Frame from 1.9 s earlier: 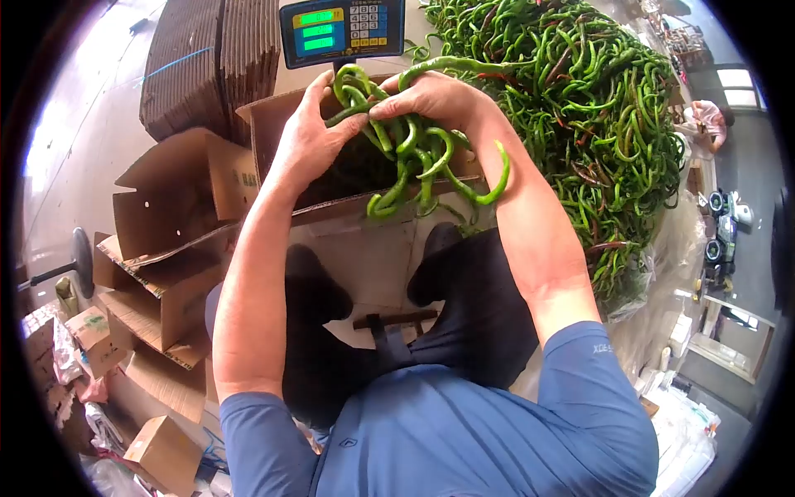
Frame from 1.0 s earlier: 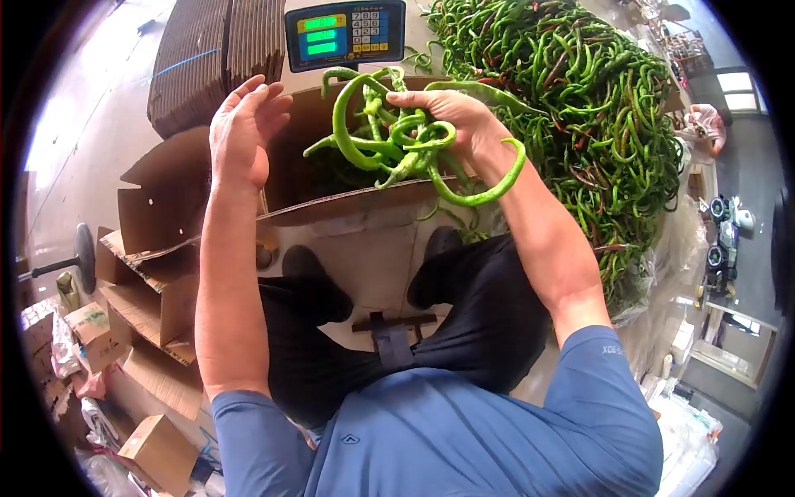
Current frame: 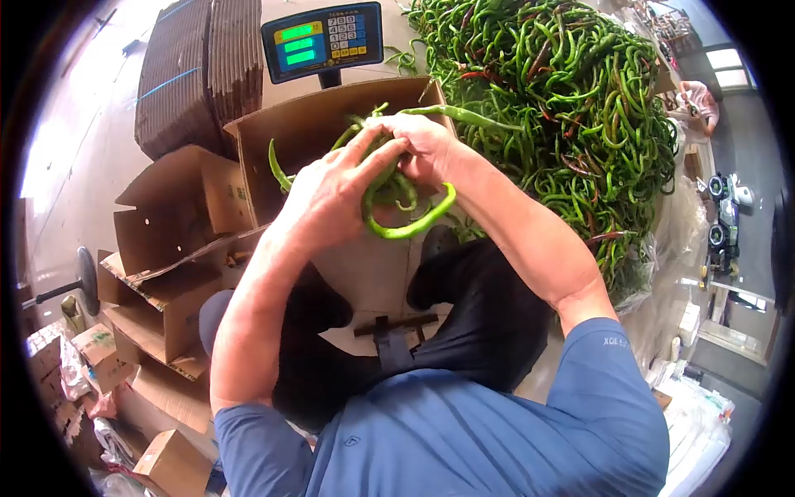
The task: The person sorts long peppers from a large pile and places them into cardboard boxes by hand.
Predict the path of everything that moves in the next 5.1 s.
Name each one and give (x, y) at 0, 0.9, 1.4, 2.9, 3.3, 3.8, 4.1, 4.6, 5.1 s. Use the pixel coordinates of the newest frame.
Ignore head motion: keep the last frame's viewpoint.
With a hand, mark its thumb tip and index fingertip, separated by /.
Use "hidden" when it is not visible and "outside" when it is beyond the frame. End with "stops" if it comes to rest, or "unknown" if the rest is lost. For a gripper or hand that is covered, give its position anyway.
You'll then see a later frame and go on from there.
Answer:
bunch of curly green peppers: (388, 180) (322, 142) (315, 132) hidden hidden hidden hidden hidden hidden
small green pepper: hidden (388, 125) (436, 112) (633, 364) hidden hidden hidden hidden hidden
left hand: (372, 205)/(403, 144) (316, 167)/(328, 124) (295, 138)/(317, 109) (349, 181)/(340, 173) (385, 177)/(379, 154) (400, 171)/(403, 145) (413, 175)/(416, 150) (421, 190)/(427, 167) (427, 201)/(433, 178)
right hand: (375, 116)/(364, 126) (374, 100)/(348, 133) (423, 88)/(407, 109) (636, 379)/(631, 376) (585, 347)/(596, 343) (608, 276)/(612, 276) (602, 268)/(607, 270) (590, 252)/(598, 250) (607, 228)/(601, 233)

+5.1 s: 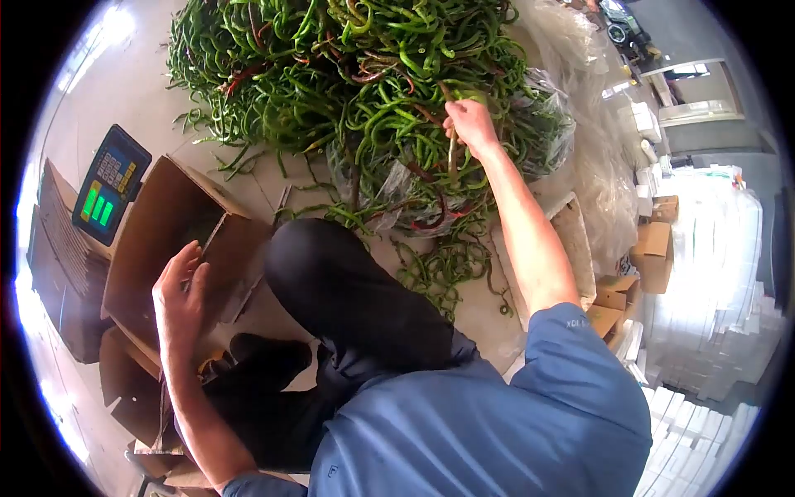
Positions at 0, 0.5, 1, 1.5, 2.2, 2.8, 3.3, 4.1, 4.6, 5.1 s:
long brown pepper with red tip: (452, 134) (476, 136) (434, 155) (348, 288) (207, 275) (207, 250) (200, 264) (200, 274) (201, 281) (201, 281)
bunch of dark red peppers: hidden hidden hidden hidden hidden hidden (382, 211) (404, 185) (399, 165) (402, 169)
left hand: (203, 266)/(195, 243) (190, 269)/(182, 245) (318, 300)/(322, 272) (327, 283)/(345, 271) (126, 282)/(145, 265) (132, 241)/(148, 227) (127, 250)/(144, 238) unknown
right hand: (444, 104)/(445, 113) (483, 122)/(470, 120) (444, 189)/(432, 181) (378, 315)/(372, 296) (430, 235)/(430, 231) (401, 215)/(397, 206) (405, 222)/(400, 211) (433, 198)/(438, 194) (436, 189)/(439, 182) (429, 188)/(433, 182)

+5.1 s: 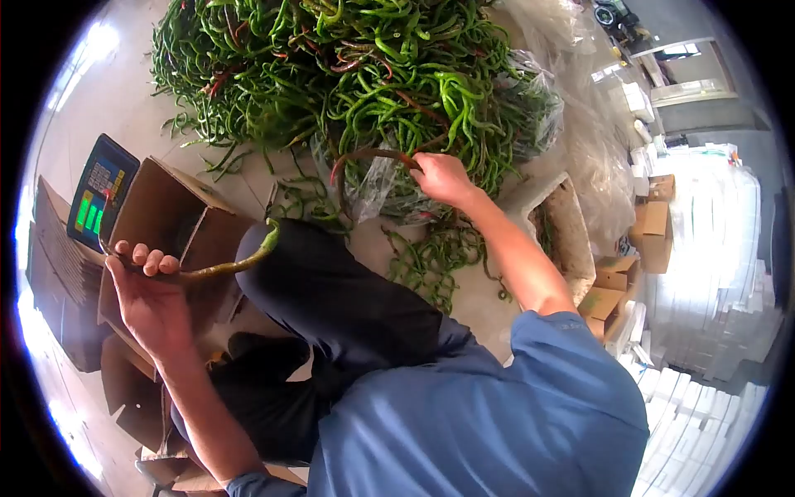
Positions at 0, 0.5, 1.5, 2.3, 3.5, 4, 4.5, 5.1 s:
long brown pepper with red tip: (184, 275) (249, 274) (298, 262) (477, 173) hidden hidden hidden hidden
bunch of dark red peppers: (385, 154) (385, 213) (503, 154) (502, 145) (302, 171) (186, 340) (167, 372) (180, 357)
bright red pepper: hidden hidden hidden hidden (351, 201) (224, 293) (191, 336) (213, 339)
left hand: (109, 264)/(123, 245) (200, 239)/(248, 233) (322, 235)/(346, 224) (481, 191)/(484, 181) (278, 152)/(301, 126) (140, 338)/(137, 325) (129, 385)/(130, 371) (158, 362)/(153, 342)
right hand: (413, 172)/(417, 166) (406, 219)/(406, 212) (508, 119)/(503, 126) (501, 114)/(491, 121) (398, 95)/(394, 111) (332, 405)/(324, 410) (363, 236)/(366, 238) (253, 329)/(215, 315)

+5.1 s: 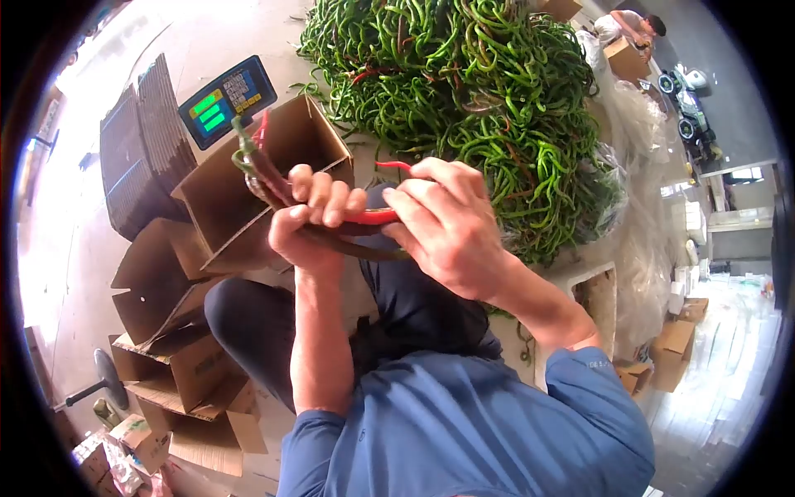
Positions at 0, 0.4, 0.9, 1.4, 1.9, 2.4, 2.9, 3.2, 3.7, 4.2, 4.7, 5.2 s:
bunch of dark red peppers: (320, 220) (346, 213) (377, 228) (399, 226) (297, 191) (283, 159) (310, 165) (350, 171) (365, 189) (51, 267) hidden hidden
bright red pepper: (370, 216) (392, 139) (612, 203) hidden hidden hidden hidden hidden hidden hidden hidden hidden
slender green-brown pepper: hidden hidden hidden hidden hidden (438, 174) (449, 210) (496, 143) (427, 139) hidden hidden hidden
left hand: (299, 211)/(299, 199) (361, 226)/(373, 151) (402, 263)/(398, 251) (354, 203)/(357, 198) (235, 182)/(234, 175) (230, 134)/(244, 146) (268, 136)/(283, 147) (313, 130)/(328, 141) (350, 150)/(376, 121) (71, 235)/(70, 227) (151, 289)/(148, 284) (348, 182)/(354, 150)
right hand: (400, 228)/(395, 195) (430, 172)/(438, 154) (611, 220)/(614, 215) (590, 298)/(591, 299) (481, 251)/(481, 249) (429, 187)/(438, 195) (443, 206)/(448, 210) (503, 144)/(481, 139) (440, 144)/(421, 145) (384, 144)/(384, 137) (484, 232)/(485, 230) (514, 157)/(519, 149)

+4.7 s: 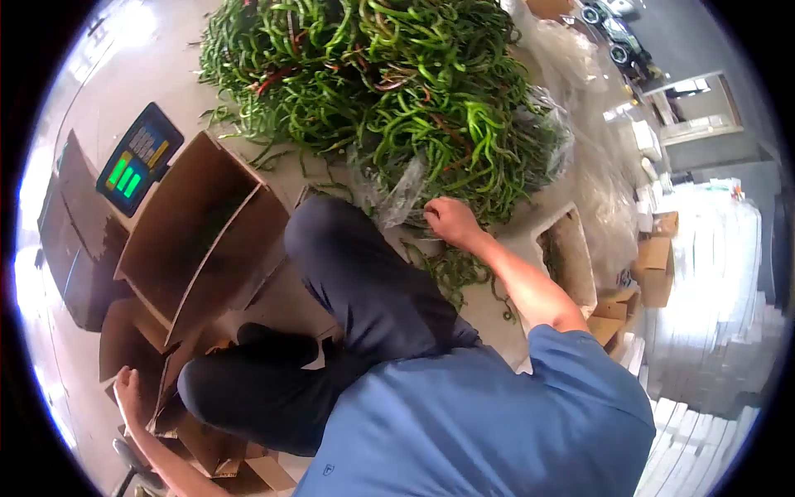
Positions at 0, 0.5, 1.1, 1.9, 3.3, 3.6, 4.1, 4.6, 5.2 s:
bunch of green-brown peppers: hidden hidden (443, 116) (415, 154) (523, 209) (489, 218) (515, 213) (547, 223) (572, 218)
orange-brown pepper: hidden hidden hidden hidden (539, 175) (532, 181) (521, 193) (557, 218) (596, 223)
left hand: (133, 372)/(128, 367) (258, 226)/(254, 187) (297, 217)/(297, 200) (295, 216)/(297, 206) (299, 214)/(301, 210) (298, 217)/(302, 215) (302, 221)/(306, 217) (298, 228)/(301, 221) (316, 217)/(315, 212)
right hand: (427, 214)/(428, 211) (442, 126)/(445, 116) (445, 125)/(442, 121) (429, 152)/(426, 148) (522, 180)/(523, 189) (487, 191)/(491, 197) (516, 189)/(513, 194) (547, 232)/(543, 221) (588, 231)/(586, 222)

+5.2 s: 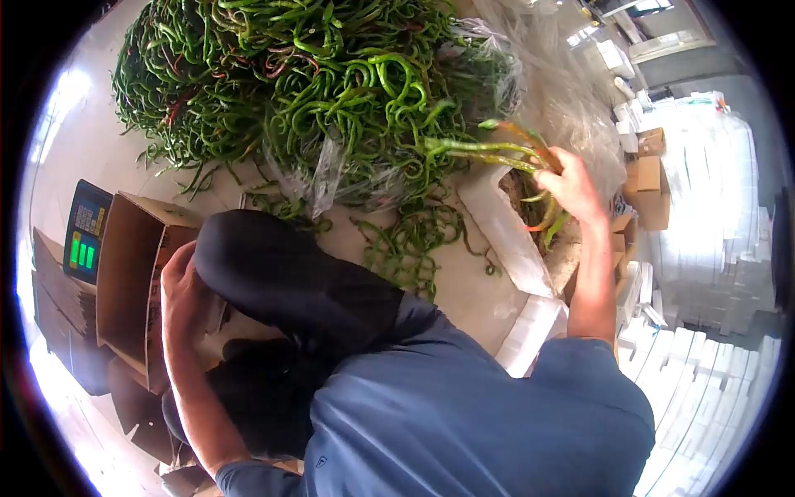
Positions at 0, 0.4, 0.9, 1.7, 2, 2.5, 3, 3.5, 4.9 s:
bunch of green-brown peppers: (515, 159) (543, 131) (179, 169) (129, 285) (157, 274) (135, 303) (142, 313) (142, 316) (145, 321)
orange-brown pepper: (550, 159) (598, 126) (238, 68) (135, 114) (117, 168) (70, 208) (77, 220) (74, 223) (123, 221)
left hand: (201, 251)/(208, 242) (192, 249)/(197, 239) (133, 235)/(172, 178) (109, 265)/(119, 245) (161, 299)/(177, 244) (167, 340)/(166, 266) (130, 323)/(136, 255) (96, 308)/(100, 276) (109, 306)/(117, 302)
right hand: (540, 172)/(537, 160) (580, 144)/(567, 126) (213, 132)/(201, 119) (87, 92)/(106, 136) (81, 149)/(98, 183) (74, 235)/(87, 236) (77, 248)/(97, 246) (68, 247)/(86, 244) (103, 198)/(124, 241)

